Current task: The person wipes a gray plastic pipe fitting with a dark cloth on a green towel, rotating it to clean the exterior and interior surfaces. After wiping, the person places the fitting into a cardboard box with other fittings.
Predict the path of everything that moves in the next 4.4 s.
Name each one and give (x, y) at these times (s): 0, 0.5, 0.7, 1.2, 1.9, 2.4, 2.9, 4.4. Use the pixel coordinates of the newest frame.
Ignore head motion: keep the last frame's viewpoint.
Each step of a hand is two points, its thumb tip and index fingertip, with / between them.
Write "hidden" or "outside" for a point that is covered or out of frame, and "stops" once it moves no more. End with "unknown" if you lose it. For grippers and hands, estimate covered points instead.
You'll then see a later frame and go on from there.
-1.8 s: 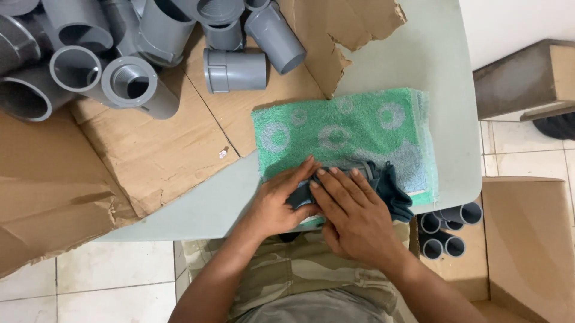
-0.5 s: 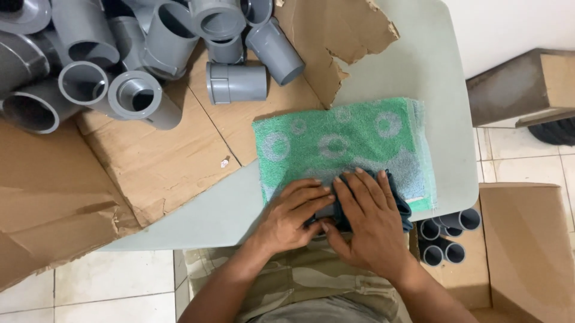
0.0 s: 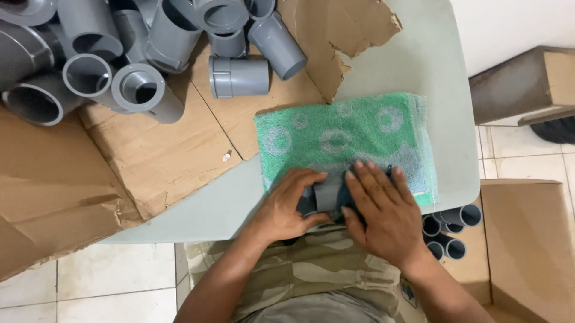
gray plastic pipe fitting: (331, 194) (338, 191) (340, 179) (338, 185) (336, 181) (331, 185) (339, 187) (335, 191)
dark cloth: (367, 196) (375, 190) (382, 192) (367, 184) (378, 193) (371, 188) (382, 193) (374, 193)
left hand: (331, 216)/(324, 174) (343, 211)/(339, 187) (332, 202)/(333, 188) (333, 201)/(333, 190) (316, 202)/(319, 167) (330, 204)/(328, 175) (336, 206)/(341, 182) (332, 213)/(332, 180)
right hand: (344, 208)/(346, 173) (362, 205)/(362, 192) (361, 214)/(356, 202) (359, 178)/(351, 166) (317, 220)/(312, 195) (349, 189)/(342, 168) (343, 213)/(348, 196) (353, 217)/(350, 200)

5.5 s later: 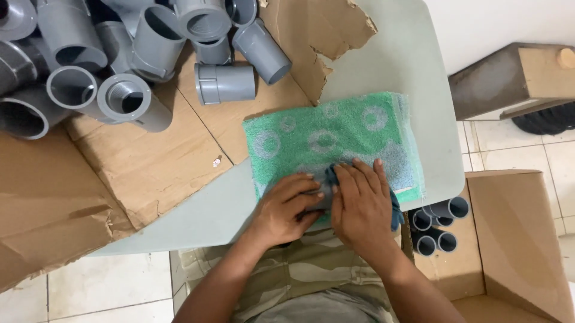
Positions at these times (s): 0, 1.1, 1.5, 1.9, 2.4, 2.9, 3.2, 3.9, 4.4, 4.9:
gray plastic pipe fitting: (323, 188) (324, 194) (325, 190) (330, 200) (326, 192) (330, 191) (331, 194) (319, 200) (329, 209) (326, 196)
left hand: (323, 208)/(322, 199) (323, 219)/(319, 185) (322, 211)/(319, 188) (322, 217)/(320, 207) (322, 212)/(317, 187) (323, 208)/(323, 189) (323, 211)/(324, 195) (317, 214)/(311, 187) (324, 226)/(325, 198) (321, 216)/(321, 197)
right hand: (335, 185)/(336, 165) (351, 219)/(335, 200) (340, 202)/(340, 179) (358, 218)/(349, 212) (341, 215)/(343, 192) (343, 228)/(338, 216) (353, 228)/(346, 216) (319, 217)/(318, 191) (344, 232)/(339, 218) (344, 212)/(343, 196)

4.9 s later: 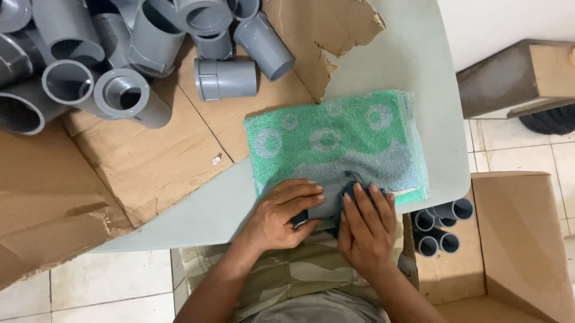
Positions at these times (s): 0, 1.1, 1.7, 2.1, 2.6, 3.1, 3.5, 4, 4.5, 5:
gray plastic pipe fitting: (327, 198) (329, 195) (333, 191) (341, 190) (346, 190) (349, 188) (352, 185) (349, 187) (355, 187) (354, 186)
dark cloth: (359, 198) (362, 216) (357, 206) (361, 201) stops
left hand: (322, 218)/(322, 199) (323, 218)/(318, 207) (337, 216)/(334, 201) (340, 211)/(345, 201) (339, 205)/(344, 199) (334, 197)/(339, 193) (344, 209)/(345, 200) (349, 208)/(347, 208) (344, 204)/(345, 192) (329, 187)/(340, 189)
right hand: (346, 214)/(344, 198) (364, 203)/(373, 191) (363, 213)/(347, 203) (369, 207)/(354, 200) (366, 213)/(351, 207) (365, 204)/(353, 204) (367, 203)/(354, 205) (369, 207)/(355, 206) (374, 204)/(360, 202) (372, 202)/(358, 202)

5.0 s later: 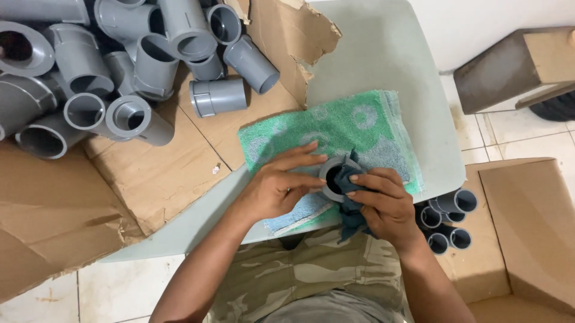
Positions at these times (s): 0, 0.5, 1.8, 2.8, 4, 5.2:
left hand: (316, 182)/(325, 183) (328, 197)/(332, 198) (323, 191)/(328, 186) (340, 207)/(338, 206) (324, 201)/(328, 203) (329, 194)/(329, 193)
right hand: (360, 195)/(346, 196) (349, 205)/(336, 202) (354, 201)/(343, 199) (357, 203)/(346, 196) (355, 209)/(341, 202) (346, 200)/(342, 198)

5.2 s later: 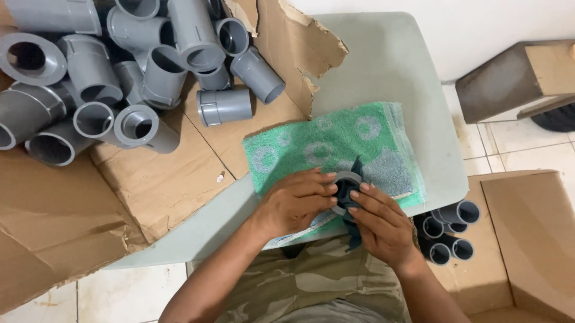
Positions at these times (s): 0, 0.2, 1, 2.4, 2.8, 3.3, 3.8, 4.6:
dark cloth: (350, 203) (352, 201) (351, 200) (351, 201) (350, 201) (349, 201) (369, 222) (352, 217)
left hand: (334, 205)/(334, 204) (337, 206)/(340, 201) (345, 209)/(346, 210) (329, 206)/(337, 207) (318, 198)/(331, 202) (333, 204)/(335, 204) (338, 226)/(336, 205) (328, 216)/(328, 204)
right hand: (350, 211)/(346, 209) (354, 210)/(346, 207) (353, 210)/(346, 209) (358, 219)/(351, 212) (358, 215)/(349, 211) (351, 216)/(349, 211) (387, 221)/(389, 217) (348, 230)/(347, 220)

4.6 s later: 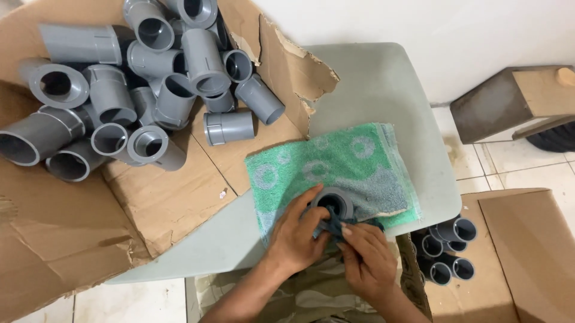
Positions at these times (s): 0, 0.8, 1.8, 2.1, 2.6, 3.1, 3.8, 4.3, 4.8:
gray plastic pipe fitting: (332, 206) (314, 212) stops
dark cloth: (347, 230) (332, 212) (331, 215) (327, 215) (325, 217) (329, 218) stops
left hand: (325, 230)/(325, 217) (325, 233)/(308, 202) (312, 236)/(308, 218) (303, 231)/(304, 218) (323, 236)/(317, 234) (314, 232)/(314, 228) (318, 236)/(317, 231) (308, 231)/(311, 229) (320, 237)/(321, 234)
right hand: (344, 243)/(342, 232) (337, 238)/(324, 220) (329, 241)/(321, 223) (338, 225)/(326, 212) (334, 235)/(326, 220) (336, 233)/(327, 215) (343, 230)/(326, 218) stops

